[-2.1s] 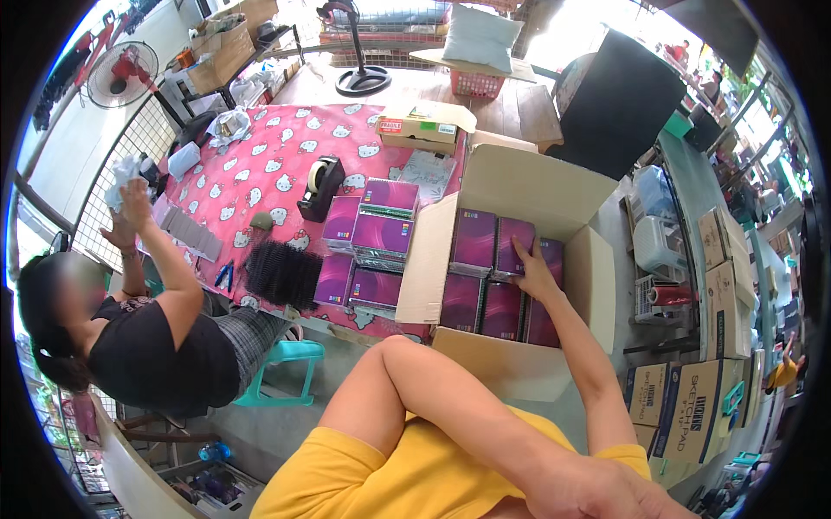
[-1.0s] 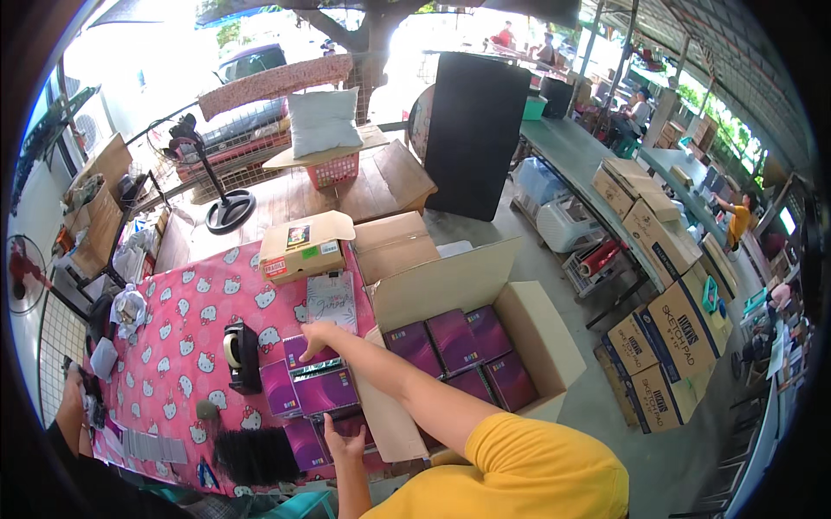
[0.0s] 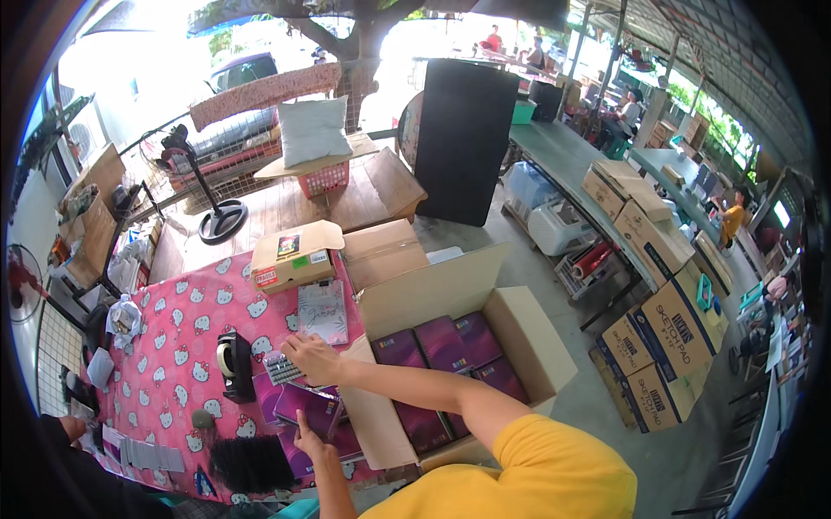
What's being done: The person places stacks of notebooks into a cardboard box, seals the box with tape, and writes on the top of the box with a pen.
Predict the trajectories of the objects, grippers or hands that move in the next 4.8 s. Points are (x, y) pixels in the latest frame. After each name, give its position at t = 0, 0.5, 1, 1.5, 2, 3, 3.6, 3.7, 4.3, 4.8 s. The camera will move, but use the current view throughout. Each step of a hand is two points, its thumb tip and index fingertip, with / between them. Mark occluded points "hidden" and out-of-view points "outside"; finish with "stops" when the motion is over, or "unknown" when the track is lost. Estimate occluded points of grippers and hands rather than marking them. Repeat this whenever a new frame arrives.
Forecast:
stack of purple notebooks: (286, 365) (451, 366) (489, 362) (426, 421) stops
stack of purple notebooks: (308, 410) (268, 449) (292, 503) outside (490, 399) (466, 410) stops
stack of purple notebooks: hidden (307, 376) (307, 376) (307, 376) (307, 376) (306, 370) (286, 362) (274, 348) (480, 335) (479, 336)
stack of purple notebooks: (266, 396) (266, 396) (266, 396) (266, 396) (266, 396) (276, 391) (257, 389) (252, 390) (363, 465) (486, 420)
left hand: (296, 411)/(301, 415) (262, 465)/(275, 442) (298, 512)/(304, 487) outside/(333, 505) (438, 458)/(401, 429) (279, 401)/(256, 406) (273, 397)/(245, 395) (269, 398)/(238, 393) (325, 472)/(336, 455) (465, 422)/(435, 395)
right hand: (304, 374)/(286, 350) (464, 345)/(451, 339) (503, 344)/(480, 351) (432, 414)/(437, 404) (493, 384)/(480, 365) (303, 385)/(291, 357) (302, 364)/(282, 343) (292, 353)/(270, 331) (493, 344)/(487, 307) (491, 420)/(500, 348)

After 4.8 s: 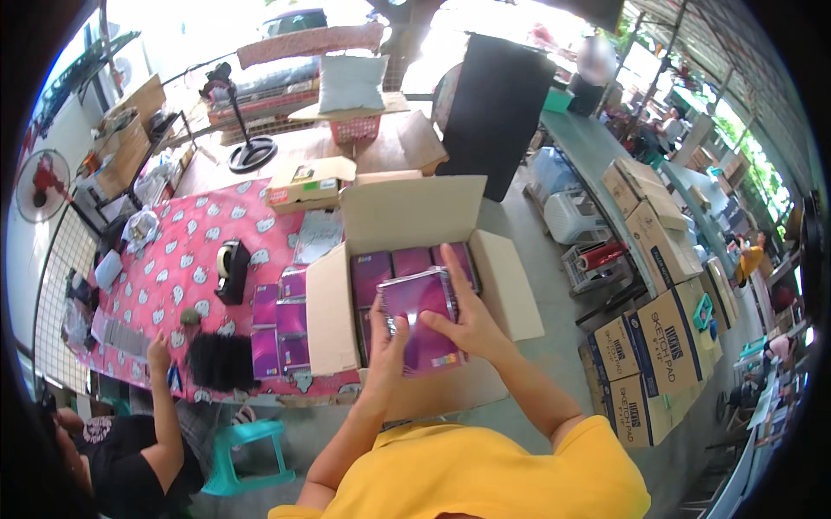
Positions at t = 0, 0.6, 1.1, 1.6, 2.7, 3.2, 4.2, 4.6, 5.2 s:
stack of purple notebooks: (422, 320) (467, 318) stops
stack of purple notebooks: (292, 318) (292, 312) (292, 308) (266, 294) (372, 269) stops
stack of purple notebooks: (265, 353) (265, 353) (265, 353) (270, 354) (267, 319) (456, 264) (413, 256) stops
stack of purple notebooks: (293, 284) (293, 284) (293, 284) (293, 284) (293, 284) (293, 284) (293, 284) (295, 287) (266, 214)
stack of purple notebooks: (265, 305) (265, 305) (265, 305) (265, 305) (265, 305) (265, 305) (265, 305) (265, 306) (239, 272)
left hand: (402, 317)/(386, 292) (297, 302)/(287, 284) (281, 364)/(271, 368) (276, 354)/(281, 372) (295, 338)/(260, 342) (376, 341)/(331, 310) (268, 322)/(252, 319) (286, 303)/(258, 302) (232, 274)/(235, 263)
right hand: (423, 315)/(444, 246) (459, 341)/(460, 314) (298, 328)/(285, 292) (273, 294)/(272, 270) (363, 279)/(387, 246) (460, 277)/(470, 223) (369, 295)/(374, 253) (304, 290)/(302, 262) (274, 219)/(284, 190)

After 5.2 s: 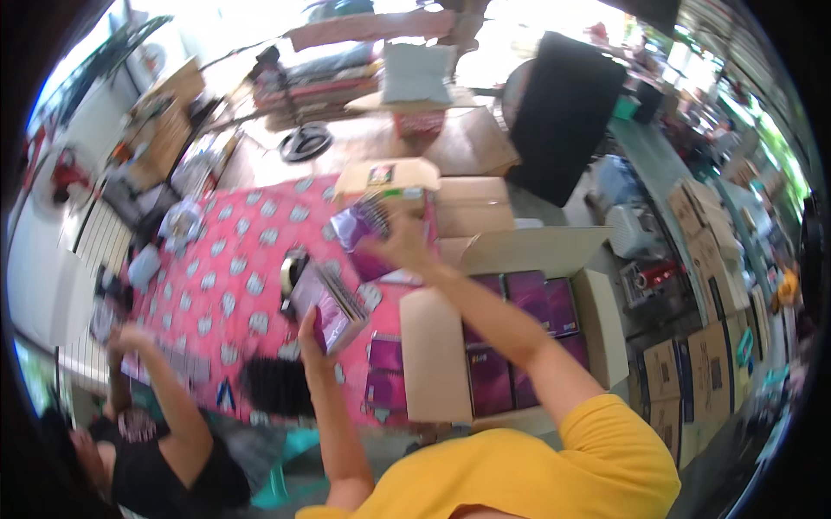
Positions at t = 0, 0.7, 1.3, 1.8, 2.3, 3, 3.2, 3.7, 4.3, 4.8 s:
stack of purple notebooks: (364, 237) (503, 379) (501, 377) (501, 377) (501, 377) (501, 377) (501, 377) (501, 377) (501, 377) hidden
stack of purple notebooks: (328, 309) (457, 412) (545, 368) (551, 371) (551, 371) (551, 371) (551, 371) (551, 371) (551, 371) hidden
stack of purple notebooks: (386, 354) (386, 354) (386, 354) (395, 345) (354, 340) (583, 304) (578, 301) (587, 310) (587, 310) hidden
stack of purple notebooks: (386, 391) (386, 391) (386, 391) (384, 382) (352, 396) (412, 414) (468, 416) (638, 368) (590, 362) hidden
left hand: (318, 310)/(318, 292) (410, 403)/(434, 374) (396, 385)/(400, 387) (396, 381)/(367, 389) (370, 397)/(342, 398) (371, 429)/(389, 412) (428, 432)/(443, 415) (572, 383)/(558, 343) (526, 438)/(520, 423) (486, 423)/(509, 400)
right hand: (374, 245)/(386, 209) (512, 386)/(532, 343) (538, 363)/(566, 342) (380, 341)/(380, 309) (370, 353)/(356, 320) (597, 309)/(606, 278) (569, 330)/(581, 296) (644, 375)/(655, 326) (625, 380)/(639, 364) (567, 388)/(561, 361)

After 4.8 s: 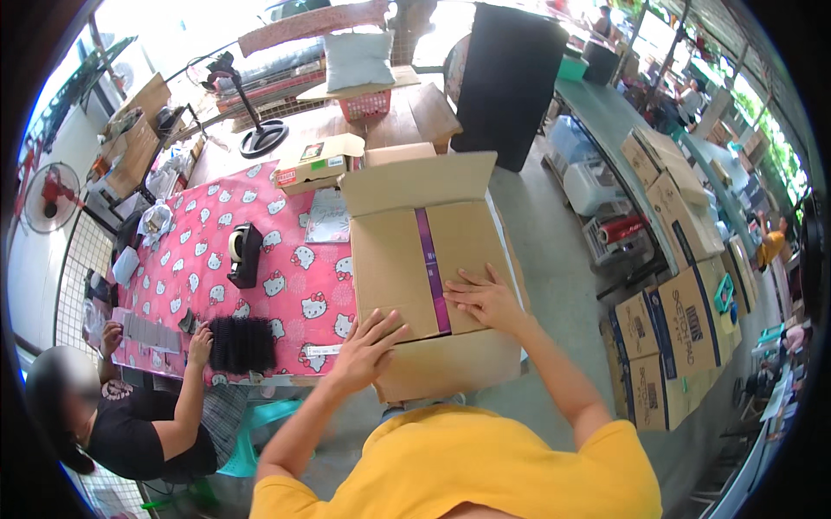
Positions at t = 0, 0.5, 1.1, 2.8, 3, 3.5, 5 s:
large cardboard box: (432, 275) (430, 272) (425, 258) (440, 284) (437, 286) (420, 287) (410, 289)
blue packing tape dispenser: hidden hidden hidden (744, 321) (744, 321) (744, 321) (746, 304)
left hand: (376, 350)/(392, 325) (372, 346)/(369, 323) (368, 308)/(362, 300) (441, 292)/(440, 260) (438, 291)/(432, 259) (420, 264)/(397, 240) (415, 270)/(387, 262)
right hand: (455, 312)/(447, 286) (483, 182)/(502, 162) (429, 251)/(422, 240) (581, 405)/(588, 405) (560, 470)/(563, 472) (661, 390)/(669, 386) (726, 326)/(735, 313)

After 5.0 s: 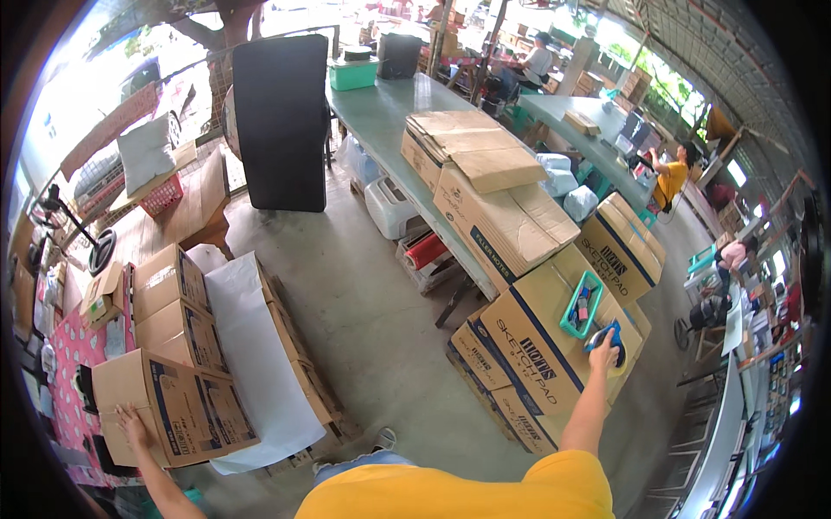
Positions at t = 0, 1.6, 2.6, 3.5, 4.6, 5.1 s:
large cardboard box: (162, 409) (152, 405) (145, 422) (149, 428) (173, 406) (165, 410)
blue packing tape dispenser: (610, 348) (229, 420) (93, 428) (94, 435) (89, 431) (83, 428)
left hand: (133, 405)/(120, 400) (134, 410)/(129, 400) (74, 382)/(98, 389) (99, 403)/(107, 401) (122, 413)/(124, 414) (134, 423)/(138, 421)
right hand: (604, 346)/(617, 325) (311, 417)/(293, 386) (111, 420)/(84, 402) (111, 424)/(85, 408) (93, 431)/(89, 419) (91, 426)/(90, 412)

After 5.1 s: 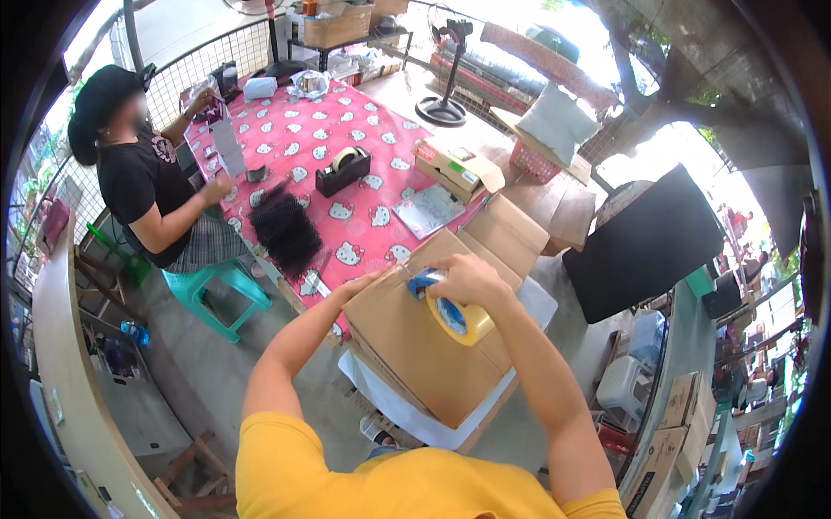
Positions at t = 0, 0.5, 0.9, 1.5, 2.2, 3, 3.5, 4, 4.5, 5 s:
large cardboard box: (431, 327) (441, 331) (454, 346) (441, 329) stops
blue packing tape dispenser: (452, 309) (475, 328) (541, 406) (511, 470) outside outside stops
blue pen: hidden hidden hidden hidden hidden hidden hidden (581, 488) (271, 468) (216, 406)
small pink stamp: hidden hidden hidden hidden outside outside outside (570, 515) (306, 478) (287, 409)
left hand: (390, 290)/(388, 287) (426, 301)/(437, 267) (478, 389)/(486, 336) (433, 416)/(441, 392) (490, 462)/(493, 443) (503, 461)/(497, 442) (605, 489)/(607, 467) (583, 499)/(587, 489) (309, 487)/(295, 461) (238, 413)/(235, 392)
right hand: (433, 297)/(430, 270) (455, 323)/(450, 295) (531, 411)/(520, 375) (502, 469)/(505, 454) outside outside outside (592, 515)/(604, 458) (330, 472)/(309, 463) (303, 403)/(285, 417)

